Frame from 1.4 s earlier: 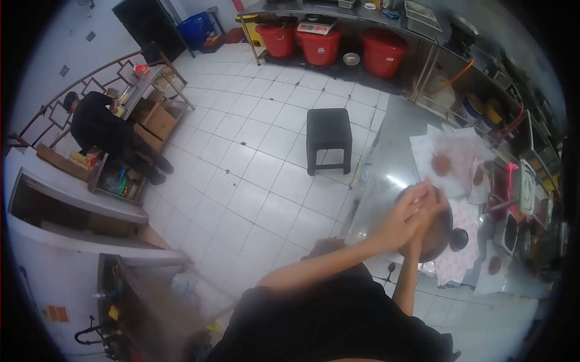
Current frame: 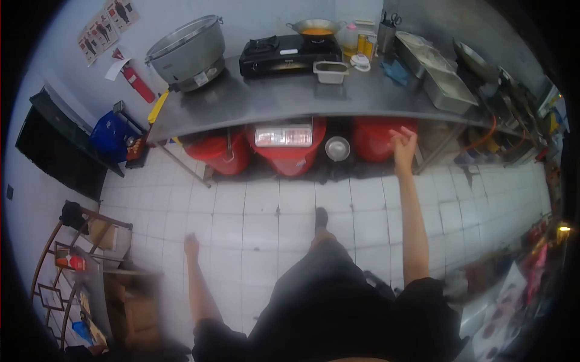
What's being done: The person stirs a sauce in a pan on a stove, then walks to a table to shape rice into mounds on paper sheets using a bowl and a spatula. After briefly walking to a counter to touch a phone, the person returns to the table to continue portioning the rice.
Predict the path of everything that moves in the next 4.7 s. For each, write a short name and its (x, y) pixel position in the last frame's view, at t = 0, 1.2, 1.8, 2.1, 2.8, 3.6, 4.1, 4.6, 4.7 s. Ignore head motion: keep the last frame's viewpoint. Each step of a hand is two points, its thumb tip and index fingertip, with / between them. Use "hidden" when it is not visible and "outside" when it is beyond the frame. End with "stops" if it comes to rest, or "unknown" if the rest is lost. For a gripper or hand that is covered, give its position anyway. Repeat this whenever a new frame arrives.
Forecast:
black long-handled spoon: hidden (324, 20) (331, 25) (321, 22) (324, 25) (308, 13) (299, 14) (327, 18) (327, 24)
left hand: (193, 229)/(193, 228) (271, 88)/(262, 89) stops
right hand: (395, 133)/(402, 125) (330, 12)/(330, 11) (337, 18)/(337, 18) (327, 17)/(327, 16) (328, 18)/(330, 18) (308, 7)/(309, 7) (296, 11)/(296, 10) (329, 11)/(330, 10) (332, 17)/(334, 17)

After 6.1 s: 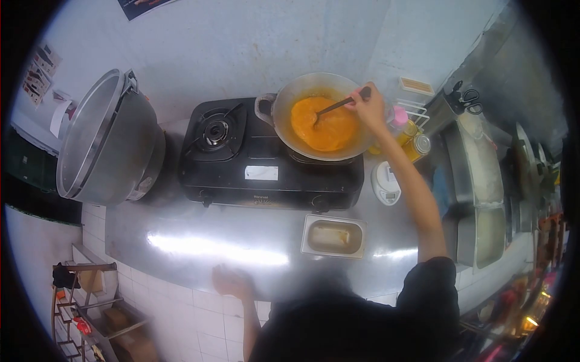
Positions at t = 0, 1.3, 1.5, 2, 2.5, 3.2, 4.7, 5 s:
black long-handled spoon: (340, 104) (337, 99) (327, 104) (334, 95) (358, 110) (321, 101) (336, 107) (355, 103)
right hand: (354, 90)/(358, 89) (351, 84)/(355, 83) (343, 83)/(347, 82) (346, 78)/(349, 76) (372, 89)/(374, 87) (335, 80)/(338, 79) (350, 87)/(353, 86) (367, 82)/(369, 81)

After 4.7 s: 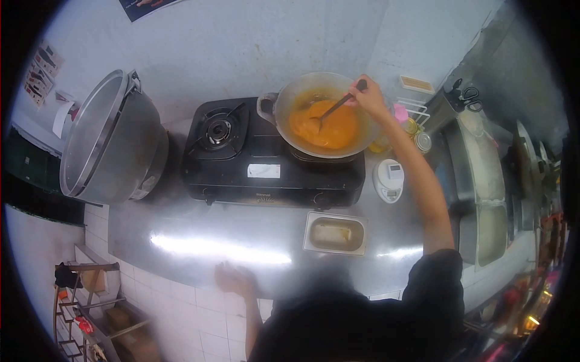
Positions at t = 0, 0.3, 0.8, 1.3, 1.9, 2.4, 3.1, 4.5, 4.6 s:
black long-handled spoon: (337, 105) (356, 101) (356, 93) (328, 98) (333, 90) (352, 106) (345, 106) (388, 111) (383, 99)
right hand: (351, 85)/(353, 84) (367, 81)/(369, 79) (371, 73)/(373, 72) (344, 80)/(347, 78) (347, 72)/(349, 70) (365, 87)/(368, 84) (354, 84)/(356, 82) (405, 97)/(405, 94) (397, 86)/(398, 84)

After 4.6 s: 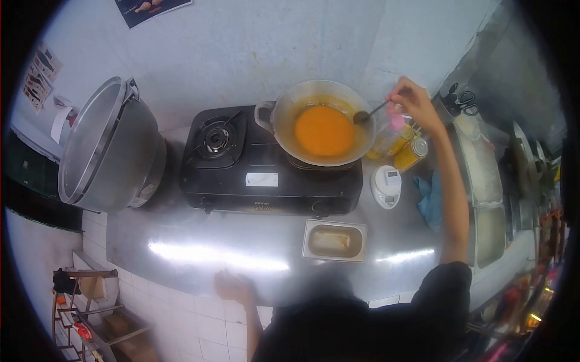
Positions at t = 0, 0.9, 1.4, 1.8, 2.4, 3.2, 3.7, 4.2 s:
black long-handled spoon: (380, 107) (362, 102) (349, 162) (295, 122) (346, 135) (332, 144) (348, 115) (351, 155)
right hand: (394, 93)/(395, 91) (380, 92)/(381, 90) (364, 166)/(364, 161) (297, 130)/(294, 123) (365, 131)/(369, 124) (354, 147)/(349, 144) (368, 123)/(361, 114) (373, 151)/(372, 148)

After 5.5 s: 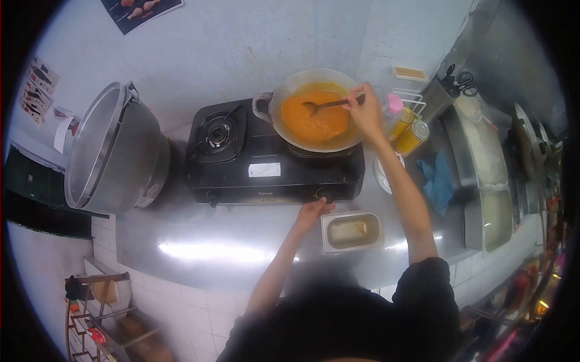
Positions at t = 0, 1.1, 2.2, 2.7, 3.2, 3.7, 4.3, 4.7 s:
black long-handled spoon: (333, 104) (357, 110) (362, 122) (331, 96) (343, 107) (359, 116) (345, 90) (339, 153)
left hand: (324, 196)/(331, 202) (325, 196)/(333, 202) (325, 196)/(332, 203) (325, 196)/(332, 203) (325, 196)/(332, 203) (325, 195)/(332, 203) (324, 196)/(331, 203) (310, 206)/(315, 208)
right hand: (350, 95)/(355, 89) (373, 96)/(376, 89) (384, 108)/(386, 101) (348, 86)/(351, 81) (359, 99)/(363, 95) (377, 100)/(378, 91) (364, 82)/(364, 80) (353, 159)/(343, 149)

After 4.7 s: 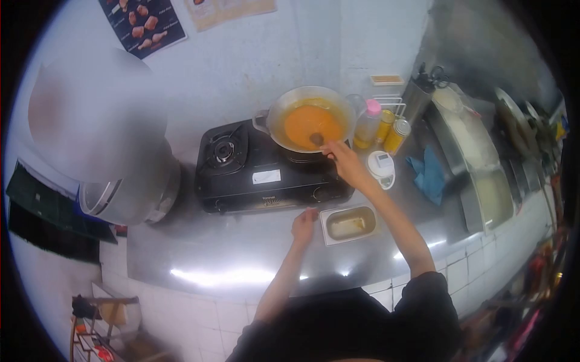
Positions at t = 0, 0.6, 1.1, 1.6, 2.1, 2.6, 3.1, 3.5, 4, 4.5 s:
black long-handled spoon: (324, 148) (348, 179) hidden hidden hidden hidden hidden hidden hidden hidden
left hand: (309, 206)/(315, 209) (251, 268)/(258, 265) (305, 332)/(307, 325) outside unknown
right hand: (338, 152)/(327, 144) (368, 191)/(376, 185) (376, 303)/(414, 303) outside unknown

